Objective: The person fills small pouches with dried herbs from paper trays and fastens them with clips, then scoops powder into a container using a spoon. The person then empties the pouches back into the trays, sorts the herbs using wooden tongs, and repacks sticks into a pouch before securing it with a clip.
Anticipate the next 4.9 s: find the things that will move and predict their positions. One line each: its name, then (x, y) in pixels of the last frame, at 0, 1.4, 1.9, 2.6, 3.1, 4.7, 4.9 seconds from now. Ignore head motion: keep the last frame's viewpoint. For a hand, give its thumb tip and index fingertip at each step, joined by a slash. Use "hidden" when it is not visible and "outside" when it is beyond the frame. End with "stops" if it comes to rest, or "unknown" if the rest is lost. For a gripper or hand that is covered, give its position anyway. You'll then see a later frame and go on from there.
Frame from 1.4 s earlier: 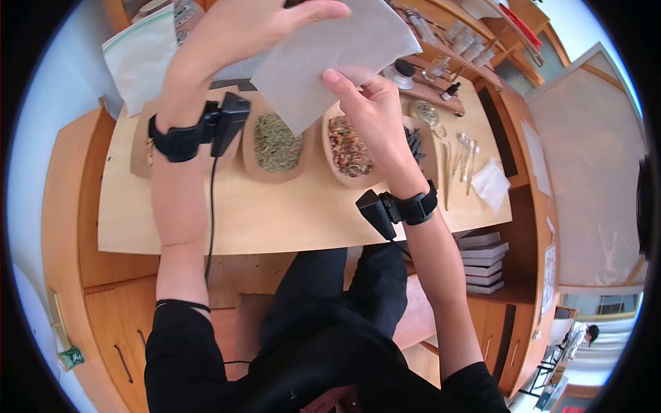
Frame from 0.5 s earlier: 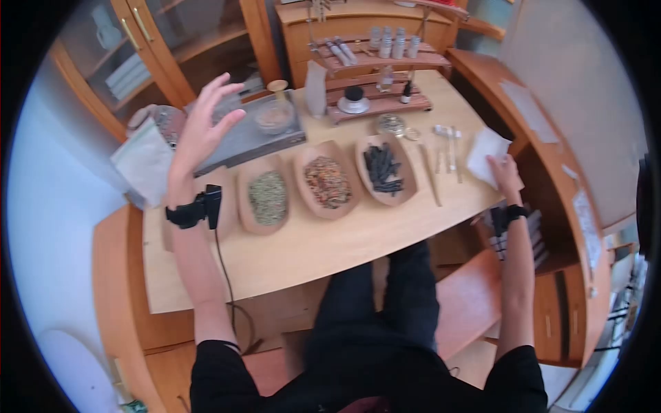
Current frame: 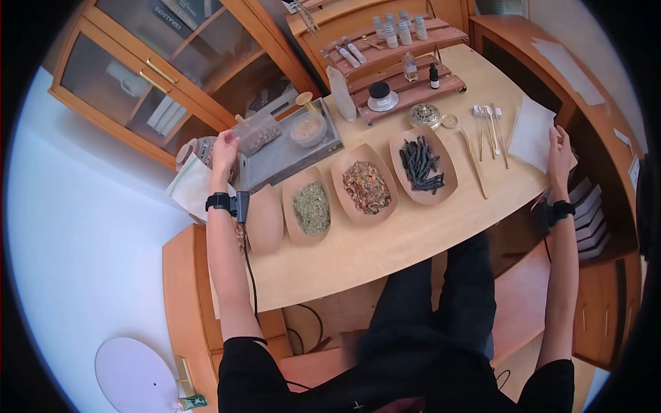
translucent zip pouch for brown herb pieces: (257, 133) (251, 131) (272, 161) (259, 183) (271, 183) hidden (243, 172)
small wooden clip: (240, 120) (212, 115) (233, 137) hidden hidden (298, 45) (300, 44)
left hand: (237, 137)/(232, 131) (219, 118)/(213, 114) (251, 150)/(240, 132) (254, 161)/(248, 156) (268, 163)/(264, 155) unknown
right hand: (552, 129)/(558, 127) (563, 132)/(564, 129) (355, 109)/(358, 96) (260, 165)/(282, 138) (280, 171)/(307, 148) (293, 58)/(313, 71) (297, 60)/(315, 71)

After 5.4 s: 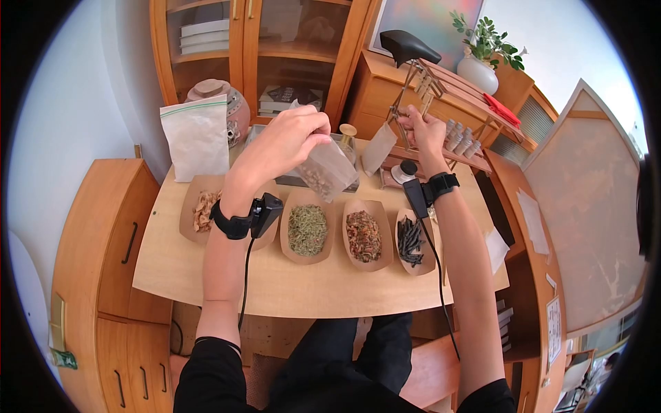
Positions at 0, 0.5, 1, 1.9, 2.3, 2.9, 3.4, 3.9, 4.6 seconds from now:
translucent zip pouch for brown herb pieces: (326, 167) (328, 168) (324, 168) (325, 167) (321, 165) (332, 162) (345, 165) (371, 144) (282, 182)
left hand: (325, 137)/(319, 132) (326, 138)/(320, 133) (323, 136)/(317, 131) (323, 135)/(317, 130) (320, 134)/(315, 131) (329, 132)/(323, 128) (345, 136)/(338, 134) (341, 122)/(319, 87) (260, 175)/(274, 169)
right hand: (408, 107)/(404, 117) (418, 93)/(410, 103) (419, 95)/(412, 109) (419, 99)/(427, 118) (417, 107)/(425, 126) (348, 194)/(350, 181) (357, 193)/(351, 192) (379, 182)/(366, 187) (362, 212)/(365, 181)

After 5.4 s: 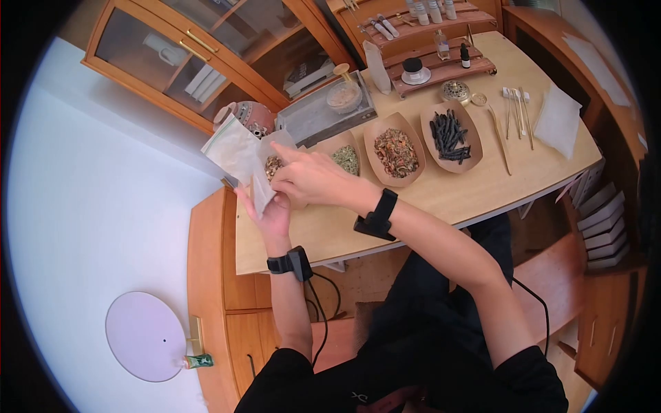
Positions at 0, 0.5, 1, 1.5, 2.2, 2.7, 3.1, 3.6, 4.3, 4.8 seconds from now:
translucent zip pouch for brown herb pieces: (268, 167) (256, 175) (252, 181) (255, 182) (265, 176) (266, 173) (273, 169) (281, 166) (282, 171) (282, 173)
left hand: (243, 187)/(261, 174) (238, 239)/(251, 180) (222, 209)/(238, 176) (226, 200)/(234, 177) (245, 185)/(249, 169) (244, 182)/(249, 166) (260, 179)/(253, 159) (286, 180)/(271, 151) (291, 194)/(279, 165) (296, 199)/(282, 164)
right hand: (281, 190)/(280, 188) (265, 186)/(270, 187) (284, 207)/(275, 198) (365, 116)/(359, 111) (429, 97)/(416, 89) stops

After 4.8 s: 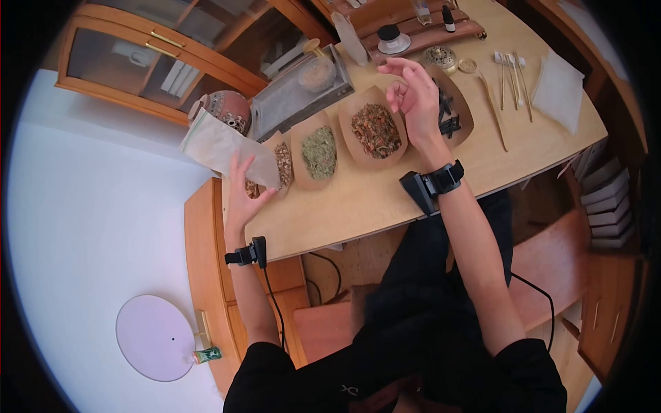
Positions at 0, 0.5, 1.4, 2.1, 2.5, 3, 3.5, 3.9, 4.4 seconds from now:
translucent zip pouch for brown herb pieces: (254, 165) (243, 165) (230, 155) (273, 135) (275, 114) (258, 93) (511, 87) (509, 83) (452, 92)
left hand: (272, 190)/(253, 157) (248, 184)/(230, 160) (200, 183)/(212, 156) (231, 151)/(242, 142) (234, 126)/(251, 126) (231, 87)/(244, 78) (191, 85)/(201, 71) (182, 98)/(193, 83) (196, 100)/(207, 97)

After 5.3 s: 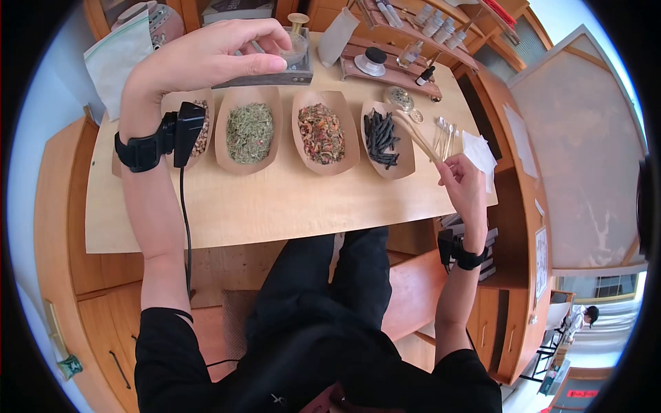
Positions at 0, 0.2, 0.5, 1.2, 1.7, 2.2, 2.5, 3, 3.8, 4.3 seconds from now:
wooden tongs: (419, 139) (410, 151) (415, 151) (410, 131) (432, 147) (425, 141) (429, 145) (423, 152) (417, 130) (384, 129)
left hand: (277, 65)/(284, 50) (279, 64)/(286, 49) (282, 67)/(292, 50) (282, 72)/(290, 54) (285, 75)/(293, 57) (289, 73)/(295, 57) (288, 73)/(294, 57) (291, 75)/(298, 58) (291, 73)/(297, 57) (296, 76)/(300, 60)
right hand: (441, 162)/(445, 167) (433, 166)/(439, 170) (441, 163)/(446, 162) (417, 131)/(417, 127) (447, 141)/(444, 144) (439, 135)/(434, 138) (438, 143)/(437, 142) (426, 154)/(428, 148) (419, 132)/(422, 127) (391, 133)/(391, 126)

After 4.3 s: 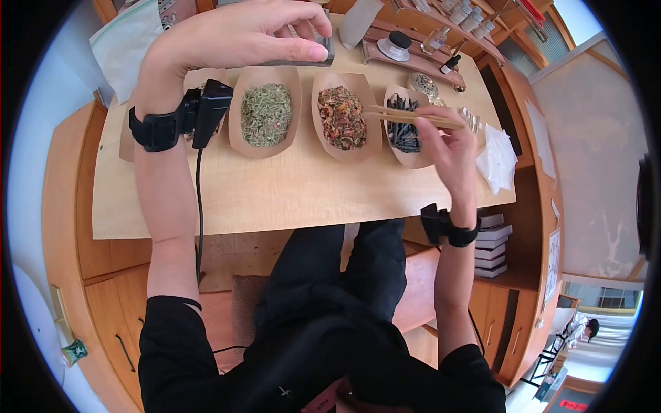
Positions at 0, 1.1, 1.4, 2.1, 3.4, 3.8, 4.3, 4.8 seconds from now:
wooden tongs: (410, 117) (376, 123) (396, 115) (403, 123) (386, 150) (406, 135) (380, 135) (384, 114)
right hand: (418, 121)/(418, 115) (383, 133)/(382, 122) (401, 123)/(400, 115) (408, 129)/(407, 119) (399, 158)/(395, 146) (416, 144)/(414, 132) (392, 145)/(390, 132) (392, 124)/(390, 113)

